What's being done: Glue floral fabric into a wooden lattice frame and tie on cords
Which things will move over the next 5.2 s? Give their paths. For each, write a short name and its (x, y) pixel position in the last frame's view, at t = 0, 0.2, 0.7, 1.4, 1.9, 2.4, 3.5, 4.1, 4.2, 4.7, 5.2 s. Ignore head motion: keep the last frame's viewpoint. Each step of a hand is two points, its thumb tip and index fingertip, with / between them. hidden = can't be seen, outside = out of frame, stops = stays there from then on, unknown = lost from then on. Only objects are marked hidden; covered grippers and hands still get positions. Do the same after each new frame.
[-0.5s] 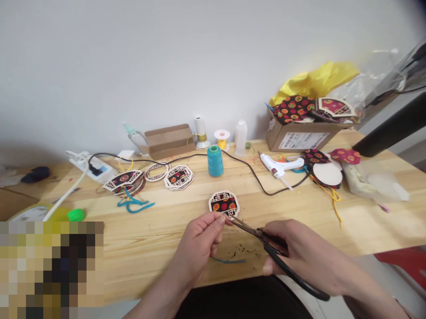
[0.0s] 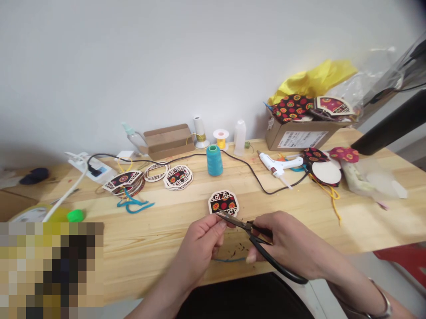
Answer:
black-handled scissors: (261, 237) (260, 237) (260, 236) (317, 215) stops
short teal cord: (217, 259) (217, 259) (217, 259) (214, 255) (219, 258) (219, 257) (222, 259) (214, 251) stops
left hand: (229, 220)/(234, 225) (228, 219)/(234, 226) (228, 218)/(230, 228) (197, 198)/(224, 204) (202, 208)/(228, 199) unknown
right hand: (246, 252)/(267, 249) (247, 251)/(267, 248) (249, 250)/(267, 249) (317, 220)/(324, 226) (228, 240)/(225, 220) (221, 228)/(226, 228) (226, 221)/(236, 229) (233, 212)/(231, 215) (229, 217)/(228, 220) stops

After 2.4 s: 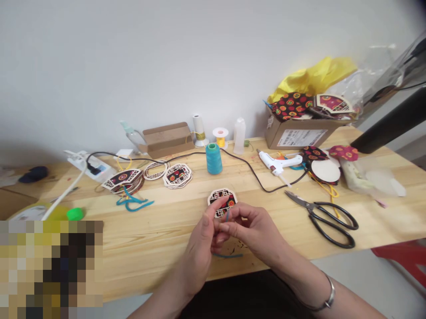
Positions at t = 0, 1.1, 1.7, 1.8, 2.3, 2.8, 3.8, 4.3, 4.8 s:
short teal cord: (217, 254) (220, 256) (213, 248) (212, 248) (211, 248) (211, 247) (211, 251) (209, 258) (207, 249)
right hand: (219, 226)/(225, 225) (225, 218)/(235, 226) (232, 209)/(229, 213) (228, 214)/(227, 218) (228, 210)/(227, 214) (227, 213)/(229, 215) (242, 150)/(247, 154) unknown

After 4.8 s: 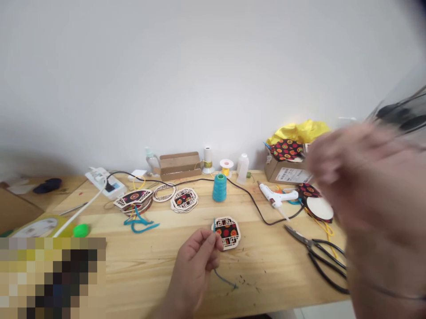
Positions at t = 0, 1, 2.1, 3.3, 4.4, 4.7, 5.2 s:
short teal cord: (218, 274) (227, 265) (231, 267) (235, 269) (239, 255) (237, 268) (251, 235)
left hand: (220, 232)/(220, 242) (233, 230)/(234, 234) (230, 230)/(232, 239) (236, 237)/(234, 249) (243, 245)/(242, 256) (241, 246)/(242, 259) (235, 246)/(240, 250)

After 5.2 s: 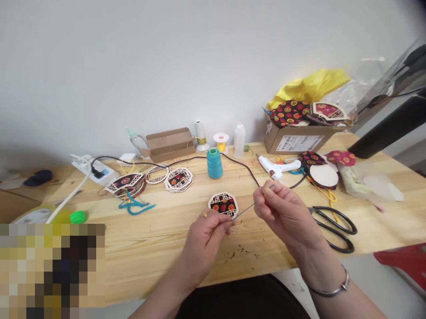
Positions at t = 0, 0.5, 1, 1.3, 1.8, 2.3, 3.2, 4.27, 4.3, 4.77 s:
short teal cord: (245, 210) (256, 201) (240, 218) (233, 241) (226, 249) (224, 259) (218, 269) (215, 224) (215, 224) (204, 271)
left hand: (229, 222)/(235, 224) (208, 210)/(208, 196) (236, 224)/(246, 241) (239, 225)/(243, 236) (230, 214)/(230, 219) (227, 214)/(229, 221) (234, 220)/(229, 237) (216, 221)/(220, 231) (215, 222)/(220, 231) (218, 224)/(222, 233)
right hand: (263, 190)/(268, 196) (273, 181)/(279, 188) (240, 240)/(239, 250) (242, 275)/(236, 286) (238, 308)/(230, 316) (238, 314)/outside (225, 214)/(229, 222) (211, 117)/(217, 120) (213, 111)/(218, 114) (282, 13)/(281, 25)

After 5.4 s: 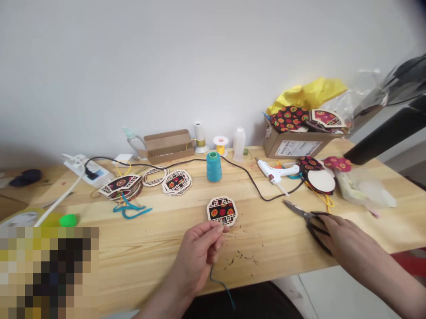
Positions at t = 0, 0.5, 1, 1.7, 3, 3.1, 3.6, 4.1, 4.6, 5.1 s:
black-handled scissors: (314, 222) (311, 247) (273, 266) (266, 252) (313, 227) stops
short teal cord: (212, 276) (215, 273) (214, 271) (215, 275) (212, 268) (212, 267) (210, 268) (209, 268) (213, 271) (212, 270)
left hand: (226, 225)/(229, 230) (227, 222)/(229, 228) (225, 224)/(228, 229) (230, 230)/(233, 239) (218, 220)/(220, 227) (217, 220)/(220, 227) (215, 222)/(217, 230) (215, 220)/(218, 226) (221, 220)/(227, 225) (220, 221)/(228, 224)
right hand: (319, 228)/(316, 223) (301, 255)/(296, 244) (262, 286)/(267, 284) (251, 260)/(258, 269) (318, 230)/(330, 239) (312, 225)/(318, 232) (236, 243)/(228, 237) (242, 222)/(244, 231) (228, 231)/(228, 240) (225, 239)/(222, 249)

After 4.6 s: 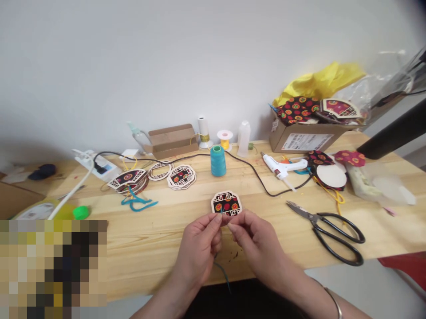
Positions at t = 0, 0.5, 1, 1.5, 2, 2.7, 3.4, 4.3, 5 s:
short teal cord: (216, 263) (216, 263) (217, 263) (218, 265) (220, 266) (248, 205) (227, 252) (217, 263) (215, 266)
left hand: (224, 214)/(230, 219) (223, 215)/(232, 219) (224, 215)/(231, 219) (226, 217)/(230, 229) (232, 221)/(237, 234) (231, 225)/(238, 234) (233, 217)/(235, 224) (229, 217)/(231, 228) (228, 217)/(224, 238)
right hand: (231, 225)/(232, 234) (229, 233)/(225, 242) (228, 232)/(225, 241) (230, 220)/(227, 211) (234, 216)/(240, 221) (266, 198)/(273, 209) (241, 316)/outside (236, 222)/(231, 226) (223, 215)/(232, 220)

